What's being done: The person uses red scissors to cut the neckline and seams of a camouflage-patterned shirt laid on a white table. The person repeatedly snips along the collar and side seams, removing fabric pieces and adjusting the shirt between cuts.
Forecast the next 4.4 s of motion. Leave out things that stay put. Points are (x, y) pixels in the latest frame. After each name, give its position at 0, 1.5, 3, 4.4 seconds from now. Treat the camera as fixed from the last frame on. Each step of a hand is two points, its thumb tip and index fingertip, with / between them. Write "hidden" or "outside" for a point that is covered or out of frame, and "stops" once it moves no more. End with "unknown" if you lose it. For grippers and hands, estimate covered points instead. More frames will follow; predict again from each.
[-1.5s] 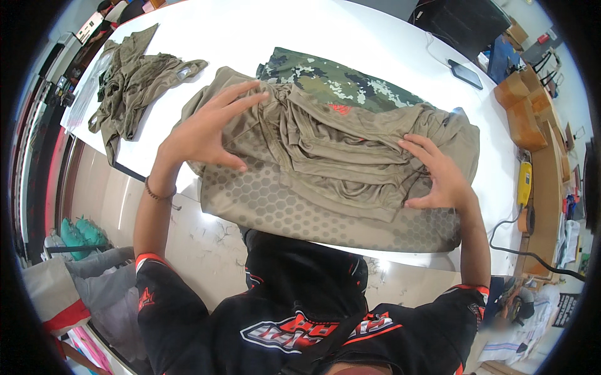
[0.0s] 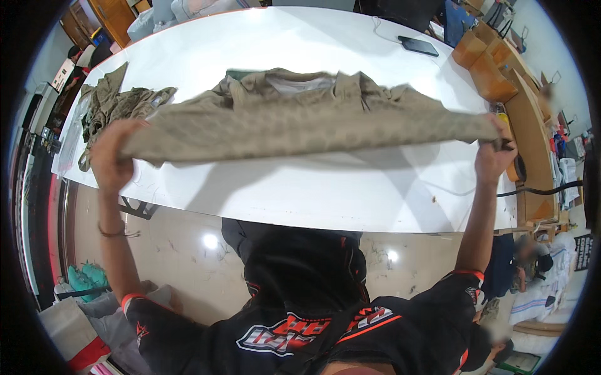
stack of camouflage shirts: (310, 120) (312, 138) (288, 131) (272, 138)
red thread snips: (504, 144) (437, 55) (254, 143) (231, 184)
left hand: (123, 150)/(128, 125) (211, 186)/(207, 169) (210, 178)/(210, 174) (213, 189)/(214, 191)
right hand: (481, 129)/(484, 116) (410, 56)/(416, 59) (244, 152)/(237, 151) (229, 195)/(224, 183)

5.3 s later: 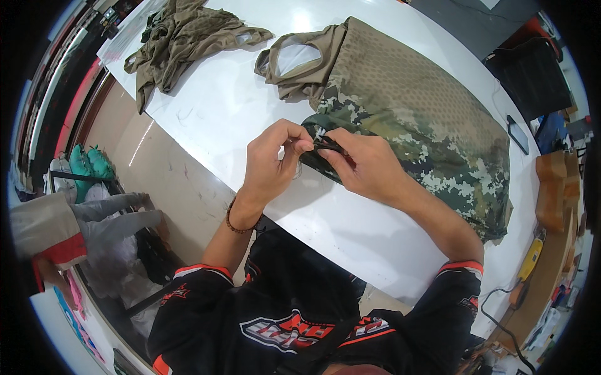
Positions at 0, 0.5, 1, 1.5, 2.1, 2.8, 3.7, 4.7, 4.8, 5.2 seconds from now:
stack of camouflage shirts: (408, 124) (407, 123) (412, 123) (411, 128) (412, 130) (421, 136) (420, 128) stops
red thread snips: (332, 146) (326, 141) (344, 148) (335, 154) (354, 139) (360, 118) (349, 137) (354, 140) (356, 140) (360, 135)
left hand: (311, 138)/(303, 140) (315, 145)/(306, 147) (306, 138)/(299, 140) (310, 140)/(304, 142) (185, 141)/(189, 142) (313, 118)/(309, 105) (318, 139)/(313, 119) (318, 132)/(318, 130) (315, 129)/(316, 131) (314, 137)/(308, 122)
right hand: (326, 154)/(333, 145) (326, 151)/(330, 142) (331, 155)/(337, 149) (327, 159)/(336, 153) (336, 145)/(336, 131) (342, 119)/(342, 124) (339, 144)/(335, 126) (337, 149)/(333, 133) (336, 148)/(333, 132) (339, 139)/(333, 130)

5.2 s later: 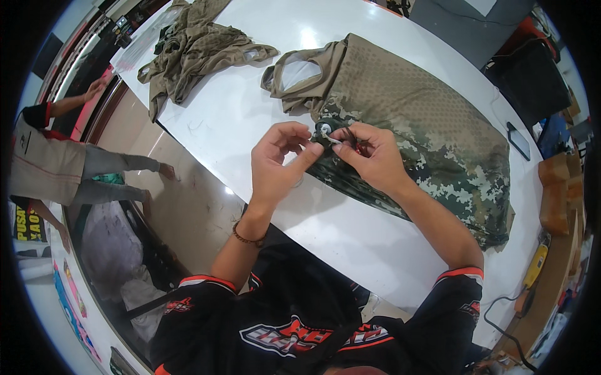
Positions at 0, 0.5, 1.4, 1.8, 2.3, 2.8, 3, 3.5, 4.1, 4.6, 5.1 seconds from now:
red thread snips: (358, 143) (358, 146) (359, 143) (353, 167) (344, 172) (343, 172) (344, 173) (346, 170) (343, 171) (331, 179) (334, 173)
left hand: (314, 145)/(308, 132) (315, 144)/(315, 147) (314, 148)/(313, 151) (308, 149)/(309, 147) (316, 156)/(314, 155) (316, 158)/(316, 156) (317, 158)/(317, 156) (256, 146)/(263, 148) (304, 152)/(299, 134) (302, 150)/(299, 145) (293, 148)/(291, 146)
right hand: (337, 148)/(332, 139) (339, 149)/(334, 143) (338, 145)/(334, 141) (352, 138)/(338, 166) (339, 141)/(331, 176) (338, 139)/(334, 170) (338, 141)/(336, 170) (347, 140)/(333, 170) (347, 151)/(322, 160) (330, 157)/(316, 178) (334, 148)/(320, 167)

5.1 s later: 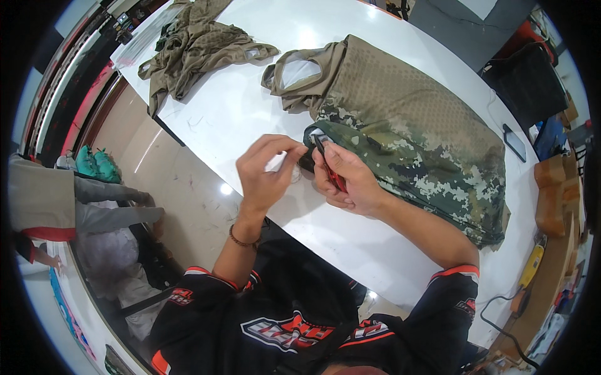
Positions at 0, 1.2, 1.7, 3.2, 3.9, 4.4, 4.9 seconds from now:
red thread snips: (332, 169) (331, 172) (326, 169) (349, 141) (366, 132) (376, 128) (379, 130)
left hand: (291, 144)/(289, 142) (297, 136)/(298, 141) (301, 140)/(300, 144) (241, 142)/(237, 133) (337, 168)/(337, 158) (336, 152)/(335, 136) (314, 143)/(312, 137)
right hand: (332, 144)/(318, 163) (330, 151)/(316, 170) (324, 147)/(313, 169) (333, 143)/(331, 137) (345, 135)/(345, 140) (358, 125)/(357, 130) (359, 126)/(356, 130)

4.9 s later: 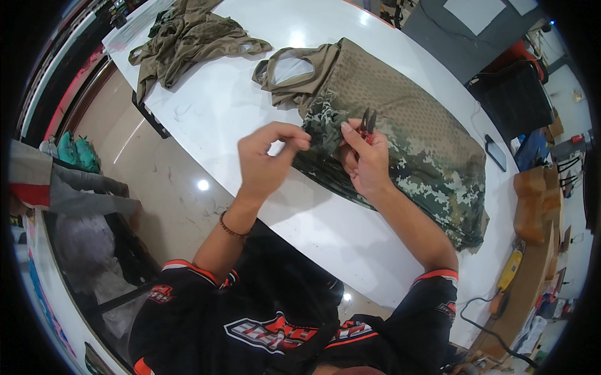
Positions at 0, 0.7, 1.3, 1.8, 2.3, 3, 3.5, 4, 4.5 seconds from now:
red thread snips: (367, 129) (363, 128) (362, 128) (323, 166) (325, 168) (332, 167) (326, 161) (327, 172) (325, 169)
left hand: (303, 138)/(301, 132) (311, 157)/(319, 139) (313, 147)/(311, 143) (308, 149)/(306, 143) (314, 160)/(312, 152) (305, 151)/(302, 150) (317, 152)/(320, 141) (306, 147)/(313, 139) (304, 146)/(308, 139)
right hand: (348, 124)/(345, 128) (344, 128)/(343, 142) (352, 123)/(336, 144) (333, 142)/(322, 181) (331, 140)/(322, 177) (341, 135)/(327, 172) (334, 138)/(321, 173) (329, 138)/(317, 173) (329, 139)/(316, 173)

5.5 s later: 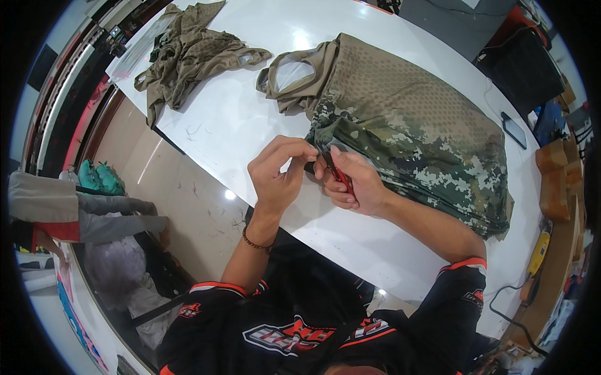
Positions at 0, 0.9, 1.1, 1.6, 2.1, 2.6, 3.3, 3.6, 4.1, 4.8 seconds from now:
stack of camouflage shirts: (406, 129) (406, 128) (407, 134) (407, 134) (404, 147) (405, 148) (406, 142) (405, 142) (406, 142) (398, 136)
red thread snips: (341, 176) (337, 169) (340, 169) (359, 190) (509, 219) (525, 211) (524, 200) (523, 205) (521, 207) (511, 211)
left hand: (304, 149)/(308, 149) (303, 153)/(308, 154) (255, 157)/(260, 155) (187, 151)/(185, 137) (316, 140)/(324, 121) (300, 142)/(307, 124) (295, 127)/(294, 125) (311, 144)/(313, 132) (312, 135)/(311, 131) (490, 225)/(492, 211)
right hand: (337, 144)/(322, 177) (339, 143)/(329, 174) (338, 156)/(329, 176) (360, 200)/(358, 189) (499, 223)/(503, 212) (518, 203)/(515, 204) (518, 191)/(516, 195) (516, 197)/(514, 202) (515, 201)/(512, 204) (504, 201)/(501, 205)

